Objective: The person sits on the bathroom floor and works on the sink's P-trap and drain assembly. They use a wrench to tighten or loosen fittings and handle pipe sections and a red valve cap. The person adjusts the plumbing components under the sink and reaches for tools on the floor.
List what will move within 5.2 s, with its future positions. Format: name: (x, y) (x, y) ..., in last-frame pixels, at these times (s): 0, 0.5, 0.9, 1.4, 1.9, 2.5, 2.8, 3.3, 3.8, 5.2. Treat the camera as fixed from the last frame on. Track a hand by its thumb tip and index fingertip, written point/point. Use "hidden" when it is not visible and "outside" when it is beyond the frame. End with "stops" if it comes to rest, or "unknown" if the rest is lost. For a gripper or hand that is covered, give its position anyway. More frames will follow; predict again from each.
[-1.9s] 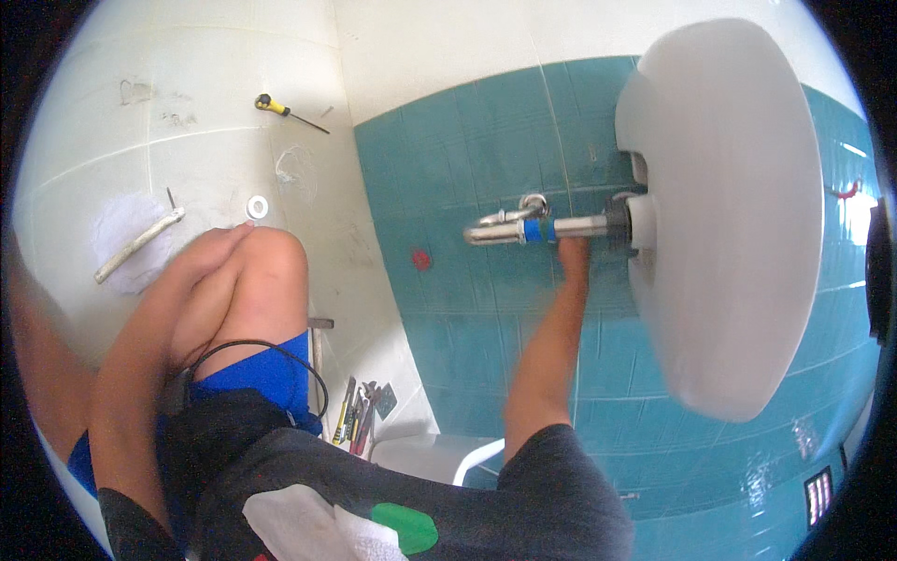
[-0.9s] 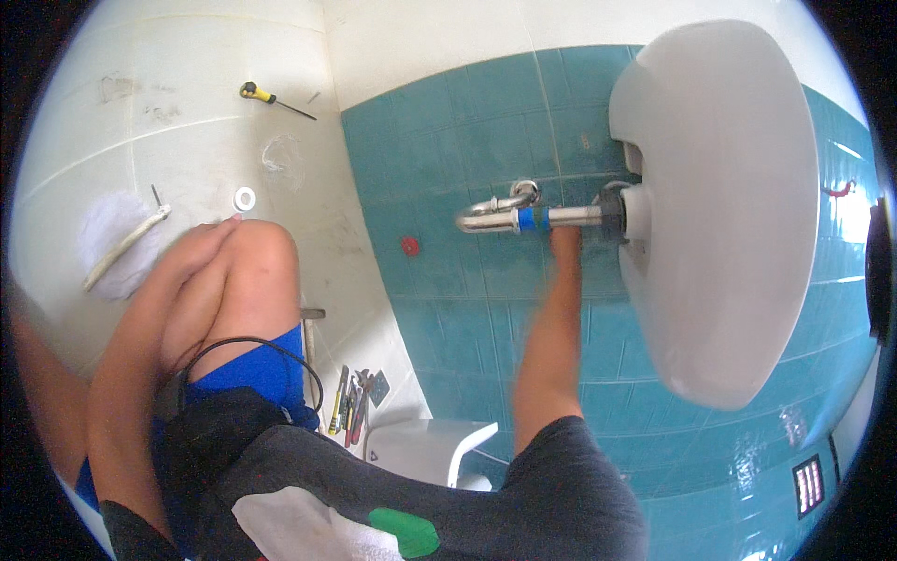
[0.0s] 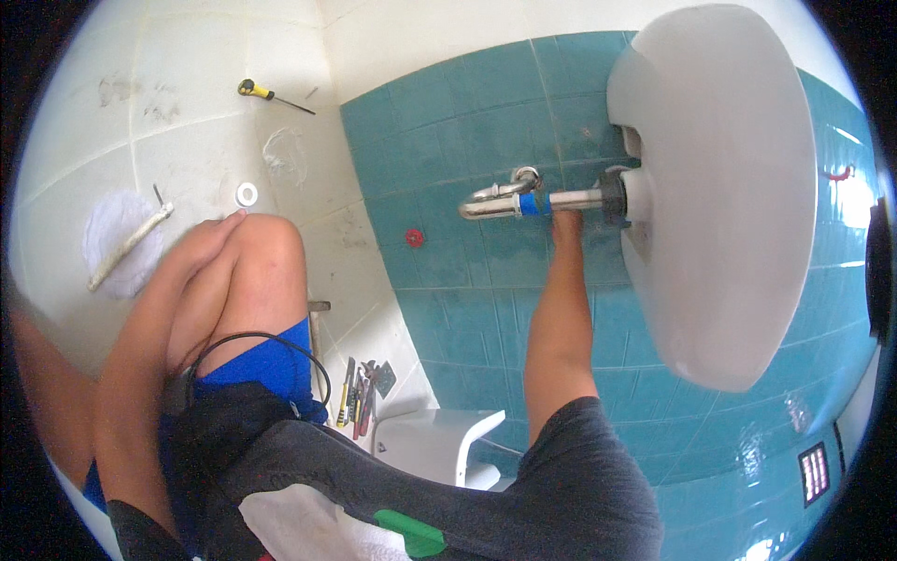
left hand: (241, 212)/(231, 234) (234, 210)/(226, 224) (225, 206)/(220, 224) (224, 205)/(220, 221) (223, 208)/(214, 226) (230, 207)/(223, 224) (221, 207)/(219, 225) (225, 209)/(214, 224) (217, 208)/(211, 225) (234, 213)/(226, 231)
right hand: (548, 191)/(555, 192) (556, 216)/(532, 201) (549, 203)/(535, 192) (539, 191)/(525, 209) (490, 210)/(475, 225) (400, 252)/(396, 256) (348, 276)/(355, 272) (500, 229)/(485, 208) (593, 238)/(576, 223) (546, 186)/(554, 191)

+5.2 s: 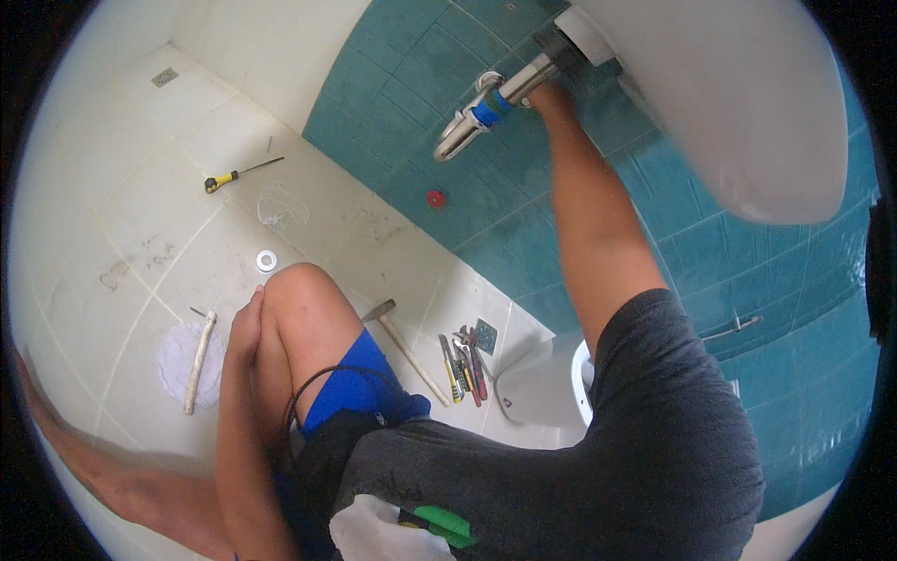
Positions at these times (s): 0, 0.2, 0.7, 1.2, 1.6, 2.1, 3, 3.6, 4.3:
white plastic pipe tool with a cross pin: (198, 362) (198, 362) (198, 362) (197, 350) (152, 332) (122, 363) (126, 369) (131, 369) (133, 378)
white cloth rag: (189, 363) (189, 363) (189, 363) (189, 363) (192, 363) (345, 269) (515, 117) (504, 152) (510, 123)
left hand: (261, 285)/(270, 299) (259, 285)/(272, 298) (265, 279)/(275, 288) (220, 328)/(205, 330) (160, 330)/(143, 329) (124, 353)/(124, 352) (128, 366)/(127, 363) (131, 373)/(129, 369) (139, 377)/(135, 374)
right hand: (527, 81)/(540, 80) (521, 80)/(536, 77) (538, 73)/(545, 68) (387, 248)/(386, 233) (214, 373)/(192, 356) (350, 256)/(341, 244) (533, 109)/(522, 96) (518, 137)/(521, 136) (522, 100)/(513, 97)

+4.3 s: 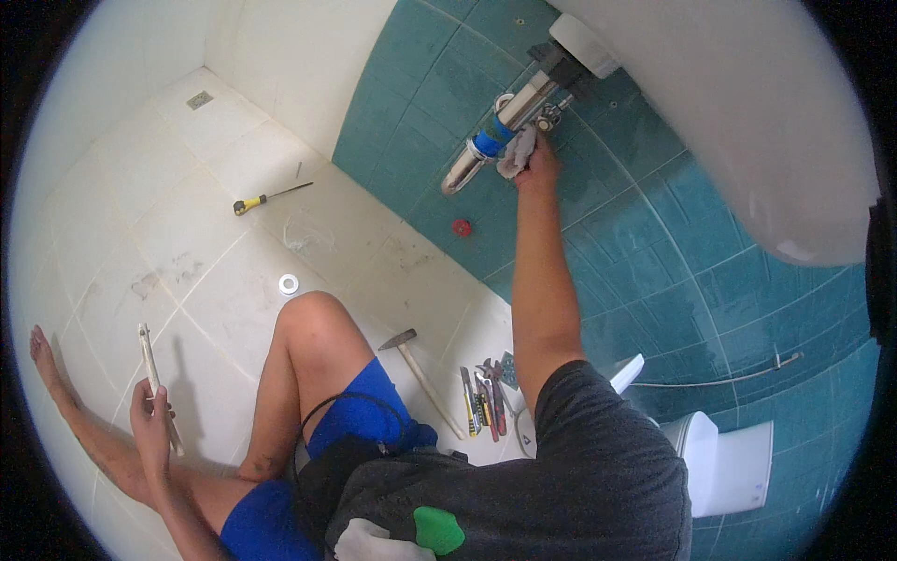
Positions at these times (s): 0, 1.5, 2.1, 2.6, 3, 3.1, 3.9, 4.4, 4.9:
white plastic pipe tool with a cross pin: (156, 388) (298, 419) hidden hidden hidden hidden hidden hidden hidden
white cloth rag: (517, 153) (388, 399) (388, 399) hidden hidden hidden hidden hidden hidden
left hand: (160, 389)/(158, 385) (285, 308)/(272, 265) (283, 382)/(267, 344) (293, 397)/(277, 372) (342, 378)/(323, 366) (367, 356)/(352, 346) (535, 123)/(522, 103) (517, 135)/(520, 139) (470, 178)/(469, 193)
right hand: (536, 123)/(527, 120) (534, 329)/(537, 337) (528, 342)/(538, 350) unknown

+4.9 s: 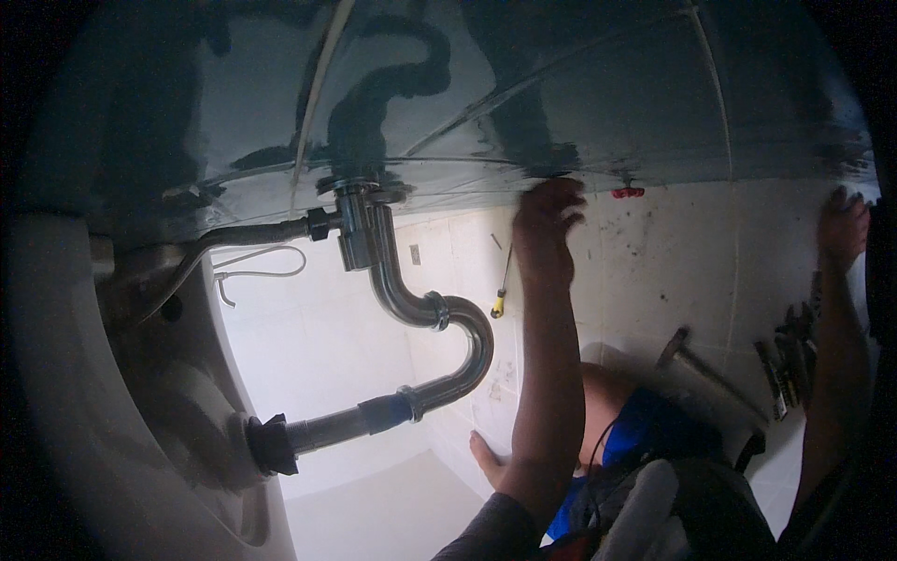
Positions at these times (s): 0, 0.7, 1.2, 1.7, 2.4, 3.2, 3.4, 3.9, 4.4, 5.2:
left hand: (530, 187)/(561, 185) (660, 262)/(668, 268) (625, 427)/(613, 429) (636, 422)/(611, 442) (637, 418)/(617, 430) (638, 420)/(618, 431) (638, 419)/(620, 427) (639, 418)/(622, 424) (638, 421)/(619, 428) (499, 378)/(479, 364)

